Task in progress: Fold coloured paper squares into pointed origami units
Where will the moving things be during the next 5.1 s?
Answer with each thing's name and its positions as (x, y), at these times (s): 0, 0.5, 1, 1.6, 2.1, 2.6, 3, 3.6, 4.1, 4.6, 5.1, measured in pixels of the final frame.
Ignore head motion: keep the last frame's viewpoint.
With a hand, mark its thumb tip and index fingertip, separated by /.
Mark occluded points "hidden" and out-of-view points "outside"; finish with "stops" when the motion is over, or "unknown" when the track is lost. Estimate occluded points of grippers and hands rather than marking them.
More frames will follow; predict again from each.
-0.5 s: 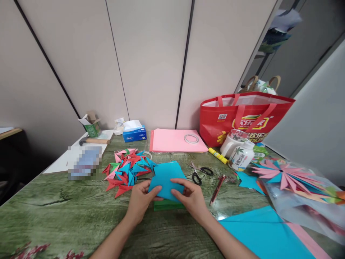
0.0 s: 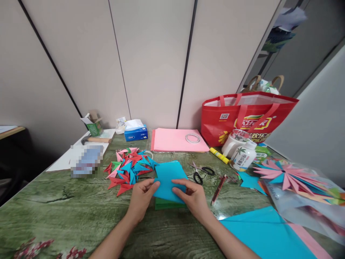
left hand: (160, 184)/(162, 187) (160, 183)/(161, 188) (159, 184)/(161, 189) (160, 184)/(162, 181) (160, 185)/(162, 182) (160, 185)/(161, 182) (160, 186)/(163, 182) (159, 186)/(162, 184) (162, 187)/(164, 188) (166, 190)/(165, 179) (166, 197)/(172, 190)
right hand: (174, 189)/(172, 183) (174, 189)/(172, 183) (174, 188)/(172, 183) (174, 188)/(173, 184) (174, 188)/(173, 184) (174, 189)/(173, 184) (174, 189)/(173, 186) (173, 189)/(172, 184) (171, 190)/(170, 189) (173, 187)/(172, 192) (174, 189)/(173, 192)

